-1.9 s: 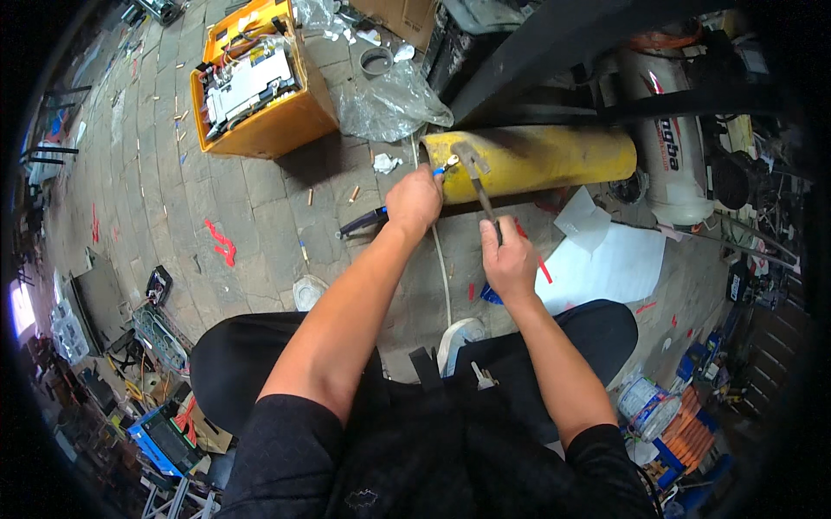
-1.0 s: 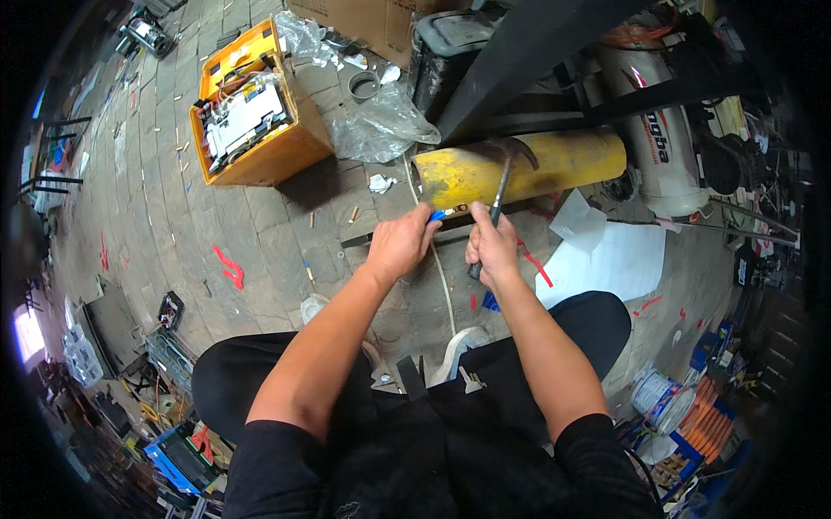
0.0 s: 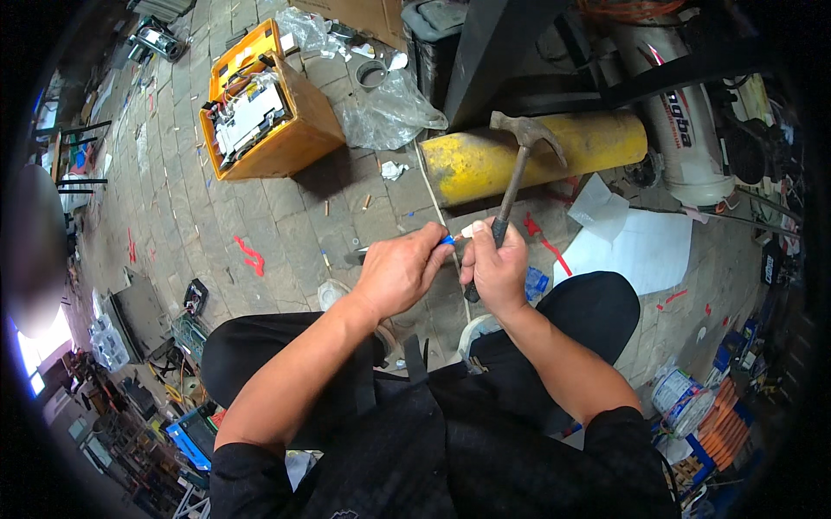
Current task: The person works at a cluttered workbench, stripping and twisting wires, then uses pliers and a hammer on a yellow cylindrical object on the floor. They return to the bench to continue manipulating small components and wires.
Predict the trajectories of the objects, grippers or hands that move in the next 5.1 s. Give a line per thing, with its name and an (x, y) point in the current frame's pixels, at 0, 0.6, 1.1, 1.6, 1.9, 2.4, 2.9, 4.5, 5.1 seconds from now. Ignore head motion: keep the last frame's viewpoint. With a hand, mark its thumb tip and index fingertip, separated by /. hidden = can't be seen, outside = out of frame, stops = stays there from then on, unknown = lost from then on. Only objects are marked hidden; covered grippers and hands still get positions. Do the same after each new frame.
claw hammer: (509, 197) (504, 194) (510, 200) (512, 199) (511, 196) (525, 205) hidden (508, 196) (503, 196)
black module with blue wires: (358, 256) (450, 253) (442, 227) (445, 227) (368, 277) (459, 254) (367, 260) (371, 253) (398, 243)
copper ring terminal: (466, 232) (460, 243) (453, 248) (457, 253) (474, 249) (475, 249) (470, 253) (464, 238) (462, 240)
left hand: (447, 252)/(441, 242) (451, 264)/(447, 255) (445, 262)/(446, 251) (452, 267)/(450, 256) (459, 266)/(453, 257) (461, 265)/(446, 265) (458, 267)/(442, 266) (454, 253)/(445, 247) (448, 250)/(451, 248)
right hand: (475, 225)/(472, 236) (467, 226)/(468, 236) (466, 240)/(465, 249) (469, 240)/(470, 254) (483, 227)/(483, 244) (485, 233)/(486, 251) unknown

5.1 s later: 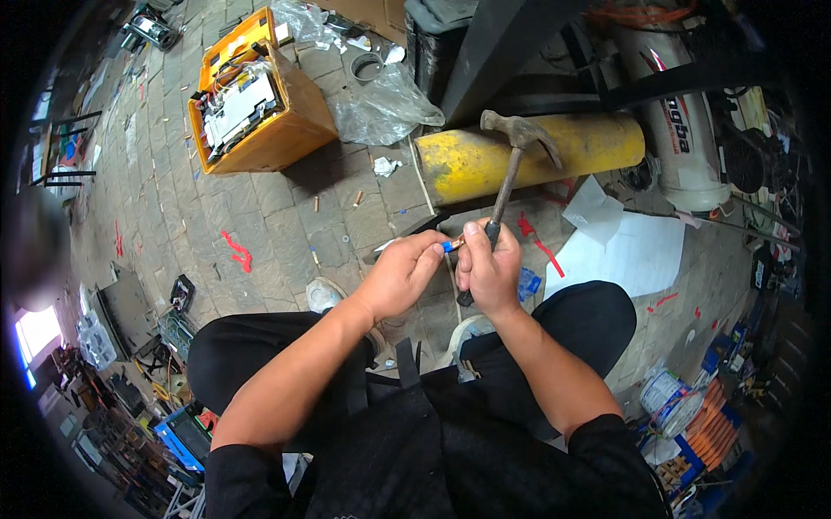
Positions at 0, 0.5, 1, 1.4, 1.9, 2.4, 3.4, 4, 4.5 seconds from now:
claw hammer: (503, 197) (495, 204) (488, 205) (482, 208) (498, 203) (493, 204) (471, 208) (477, 212) (487, 203)
black module with blue wires: (392, 243) (425, 217) (450, 222) (452, 235) (433, 245) (347, 227) (357, 198) stops
copper ring terminal: (458, 241) (451, 247) (447, 244) (438, 250) (452, 236) (443, 184) (445, 169) stops
left hand: (444, 251)/(447, 249) (438, 253)/(446, 249) (431, 250)/(442, 251) (425, 251)/(438, 256) (437, 257)/(432, 244) (425, 204)/(413, 206) (432, 177)/(423, 178) stops
right hand: (471, 224)/(469, 241) (470, 234)/(459, 250) (472, 233)/(450, 249) (464, 240)/(446, 255) (469, 225)/(462, 241) (479, 216)/(468, 228) (471, 230)/(477, 227) (474, 231)/(482, 229) (478, 226)/(488, 228)

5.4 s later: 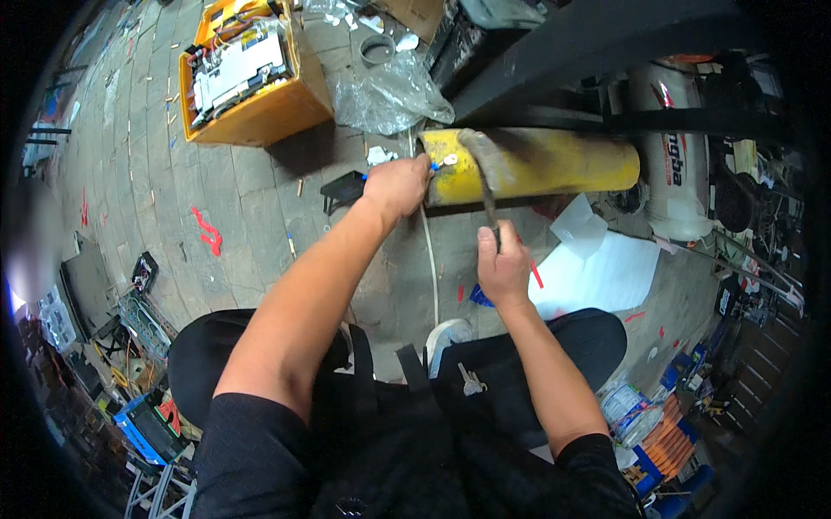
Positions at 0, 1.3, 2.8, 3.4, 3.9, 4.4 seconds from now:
claw hammer: (490, 205) (485, 202) (494, 206) (464, 202) (462, 204) (439, 245)
black module with blue wires: (345, 187) (347, 189) (345, 190) (424, 191) (436, 210) (435, 189)
copper ring terminal: (448, 161) (449, 161) (439, 177) (416, 198) (473, 179) (467, 151)
left hand: (432, 174)/(418, 173) (431, 175)/(418, 173) (418, 190)/(412, 182) (406, 205)/(411, 201) (446, 223)/(433, 217) (443, 200)/(421, 198)
right hand: (478, 228)/(485, 232) (481, 226)/(483, 238) (484, 213)/(467, 230) (437, 209)/(434, 219) (430, 227)/(431, 234) (413, 268)/(413, 275)

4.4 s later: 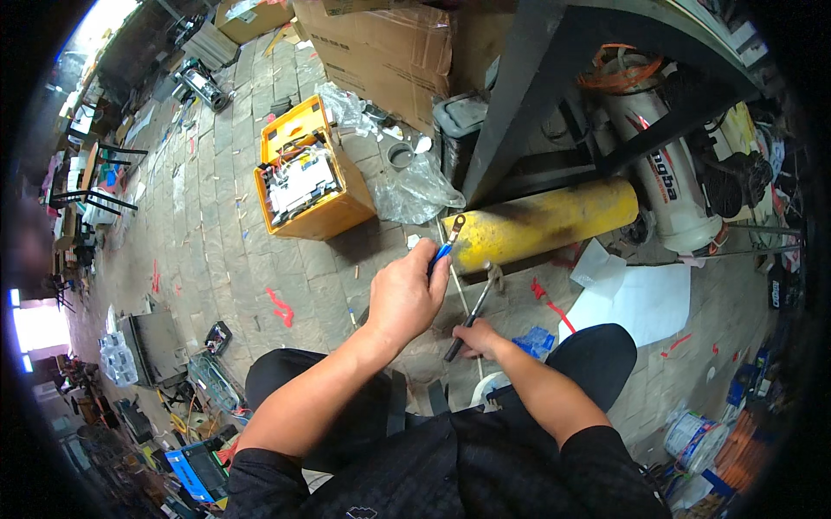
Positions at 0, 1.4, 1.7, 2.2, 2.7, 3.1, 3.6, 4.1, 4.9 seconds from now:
claw hammer: (476, 309) (443, 325) stops
black module with blue wires: (440, 256) (441, 271) (449, 275) (448, 278) (446, 282) (443, 284) (443, 281) (438, 278) (448, 281)
copper ring terminal: (457, 227) (490, 247) hidden hidden hidden hidden hidden (512, 254) (493, 257)
left hand: (446, 262)/(432, 263) (451, 275)/(437, 279) (456, 283)/(446, 280) (449, 259)/(447, 269) (450, 272)/(439, 268) (444, 256)/(436, 257) (437, 249)/(428, 248) (435, 251)/(425, 254) (461, 281)/(449, 274)
right hand: (454, 329)/(456, 336) (488, 225)/(479, 248) (478, 253)/(470, 264) (475, 255)/(475, 265) (461, 288)/(471, 289) (469, 280)/(463, 301) (479, 270)/(472, 293) (523, 233)/(507, 242) (505, 248)/(486, 238)

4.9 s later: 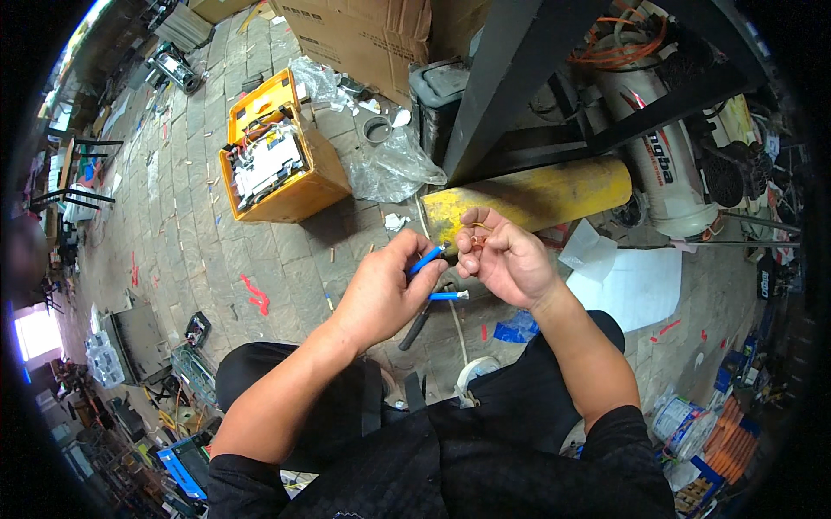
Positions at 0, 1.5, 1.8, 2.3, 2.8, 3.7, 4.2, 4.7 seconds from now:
black module with blue wires: (426, 269) (363, 365) (108, 459) hidden hidden hidden hidden hidden
left hand: (440, 269)/(427, 260) (363, 377)/(371, 362) unknown
right hand: (490, 231)/(468, 220) (403, 377)/(407, 370) unknown

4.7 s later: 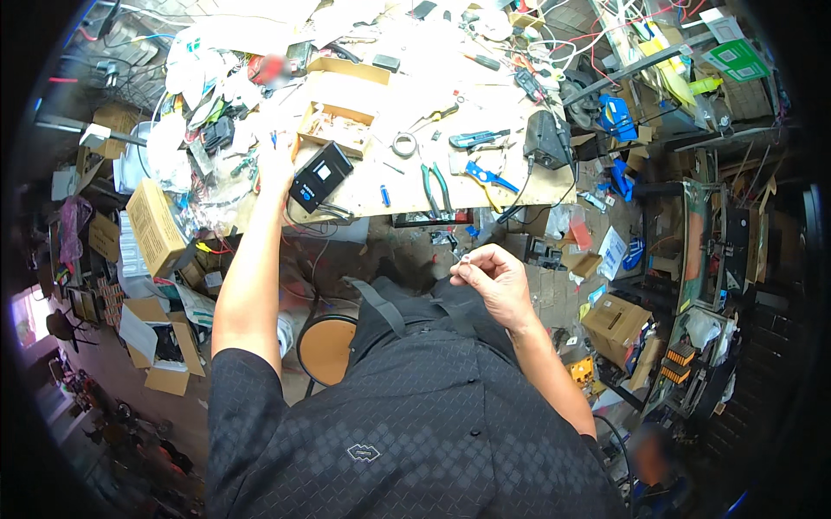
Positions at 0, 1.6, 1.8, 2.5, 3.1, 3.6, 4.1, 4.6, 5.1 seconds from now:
copper ring terminal: (465, 259) (420, 212) (416, 222) (397, 236) (332, 238) (291, 201) (301, 197) (315, 191) (333, 184)
small worn pliers: (438, 114) (438, 114) (438, 114) hidden hidden hidden hidden hidden (501, 152)
left hand: (286, 142)/(285, 133) (417, 216)/(428, 215) (409, 219)/(418, 220) (394, 245)/(397, 241) (327, 243)/(331, 241) (286, 202)/(294, 206) (251, 195)/(258, 198) (296, 220)/(300, 224) (324, 185)/(335, 188)
right hand: (465, 266)/(466, 262) (431, 225)/(424, 230) (426, 236)/(421, 241) (436, 232)/(437, 235) (392, 230)/(395, 234) (387, 237)/(390, 240) (425, 243)/(427, 247) (445, 174)/(447, 177) (506, 156)/(505, 168)

